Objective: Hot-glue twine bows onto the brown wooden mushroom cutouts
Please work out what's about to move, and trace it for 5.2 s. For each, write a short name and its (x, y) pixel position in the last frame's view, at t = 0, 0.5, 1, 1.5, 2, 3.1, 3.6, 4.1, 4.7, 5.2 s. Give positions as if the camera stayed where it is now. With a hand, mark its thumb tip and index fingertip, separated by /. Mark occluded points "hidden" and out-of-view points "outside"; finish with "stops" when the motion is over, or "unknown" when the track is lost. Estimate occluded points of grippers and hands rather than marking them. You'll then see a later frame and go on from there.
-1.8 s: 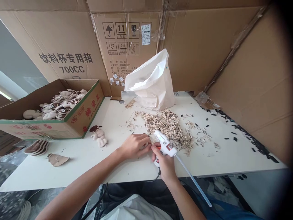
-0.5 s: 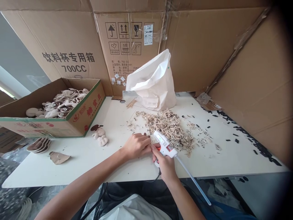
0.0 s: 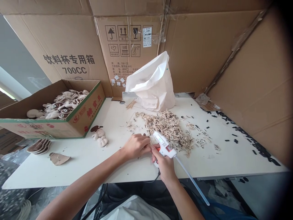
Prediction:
twine bow: (151, 145) (150, 144) (150, 149) (151, 149) (150, 147) (152, 149) (153, 151) hidden hidden (154, 148)
left hand: (152, 144)/(144, 148) (147, 144)/(142, 148) (150, 149)/(145, 150) (151, 149)/(152, 145) (150, 148)/(149, 148) (152, 151)/(146, 154) (152, 153)/(150, 159) (152, 155)/(150, 161) (152, 156)/(152, 162) (153, 149)/(148, 153)
right hand: (151, 145)/(153, 148) (153, 143)/(153, 145) (152, 144)/(153, 148) (152, 144)/(153, 148) (153, 143)/(153, 148) (153, 144)/(153, 148) (154, 146)/(154, 148) (154, 146)/(154, 147) (154, 146)/(155, 148) (157, 142)/(156, 147)

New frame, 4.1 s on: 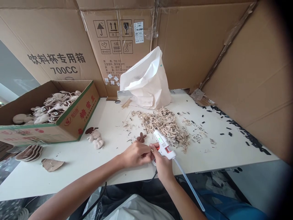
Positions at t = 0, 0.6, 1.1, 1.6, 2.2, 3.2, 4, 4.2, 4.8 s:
twine bow: hidden hidden (151, 146) (149, 143) (149, 141) (137, 115) hidden hidden hidden
twine bow: hidden hidden hidden hidden hidden hidden (132, 121) (131, 123) (148, 139)
left hand: (149, 153)/(148, 159) (150, 154)/(150, 161) (150, 147)/(145, 152) (148, 144)/(143, 147) (148, 144)/(148, 145) (140, 115)/(141, 112) (130, 117)/(130, 119) (130, 121)/(130, 122) (146, 136)/(148, 136)

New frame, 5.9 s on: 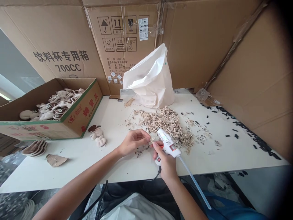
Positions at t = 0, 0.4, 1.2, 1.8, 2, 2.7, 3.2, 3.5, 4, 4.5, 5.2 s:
twine bow: (152, 141) (150, 141) (153, 142) (153, 147) (155, 146) (154, 144) (153, 144) (153, 145) (153, 143) (143, 133) (145, 135)
left hand: (150, 139)/(150, 139) (147, 133)/(146, 134) (152, 151)/(154, 141) (153, 153)/(152, 151) (148, 151)/(148, 150) (135, 124)/(132, 129) (151, 146)/(151, 141) (153, 149)/(152, 144) (152, 144)/(151, 142) (143, 128)/(143, 131) (145, 132)/(146, 134)

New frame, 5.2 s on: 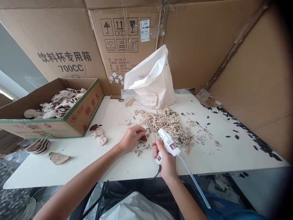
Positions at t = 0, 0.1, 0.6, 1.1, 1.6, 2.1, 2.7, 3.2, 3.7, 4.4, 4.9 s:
left hand: (146, 132)/(147, 133) (146, 131)/(147, 133) (146, 132)/(147, 133) (146, 132)/(146, 134) (142, 132)/(145, 130) (141, 135)/(147, 136) (143, 137)/(146, 137) (146, 141)/(147, 136) stops

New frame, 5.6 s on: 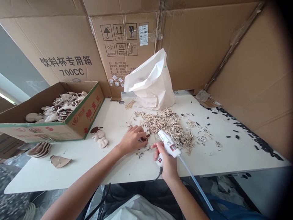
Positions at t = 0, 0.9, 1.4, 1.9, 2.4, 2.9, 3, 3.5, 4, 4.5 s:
white hot glue gun: (168, 144) (168, 144) (167, 144) (164, 146) (161, 148) stops
brown and cream cutout: (144, 139) (139, 132) (140, 128) (140, 126) (143, 126) stops
twine bow: hidden (142, 130) (141, 126) (141, 124) (144, 125) stops
left hand: (148, 141)/(144, 140) (144, 135)/(141, 131) (142, 128)/(138, 127) (141, 128)/(139, 124) (143, 130)/(141, 127) stops
right hand: (158, 142)/(156, 145) (157, 142)/(155, 145) (156, 142)/(155, 146) (154, 144)/(152, 152) (152, 146)/(150, 157) (152, 146)/(152, 158) stops

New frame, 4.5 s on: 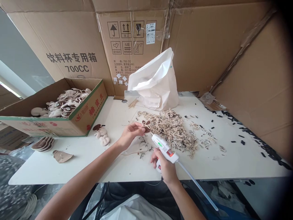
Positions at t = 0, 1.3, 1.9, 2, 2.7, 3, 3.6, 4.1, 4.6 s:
white hot glue gun: (164, 150) (164, 149) (171, 149) (172, 149) (174, 147) stops
brown and cream cutout: (146, 127) (144, 126) (143, 128) (145, 131) (152, 146) (156, 144) stops
twine bow: (146, 125) (145, 124) (145, 126) (147, 129) (154, 146) (158, 144) stops
left hand: (144, 130)/(143, 128) (143, 128)/(142, 127) (142, 127)/(143, 129) (143, 130)/(145, 131) (150, 142)/(149, 146) (145, 128)/(139, 136) (150, 141)/(154, 134) (146, 134)/(150, 133) (139, 129)/(141, 129)
right hand: (154, 147)/(155, 159) (154, 147)/(153, 158) (163, 144)/(156, 149) (163, 143)/(156, 148) (157, 144)/(158, 147) (161, 143)/(162, 146) stops

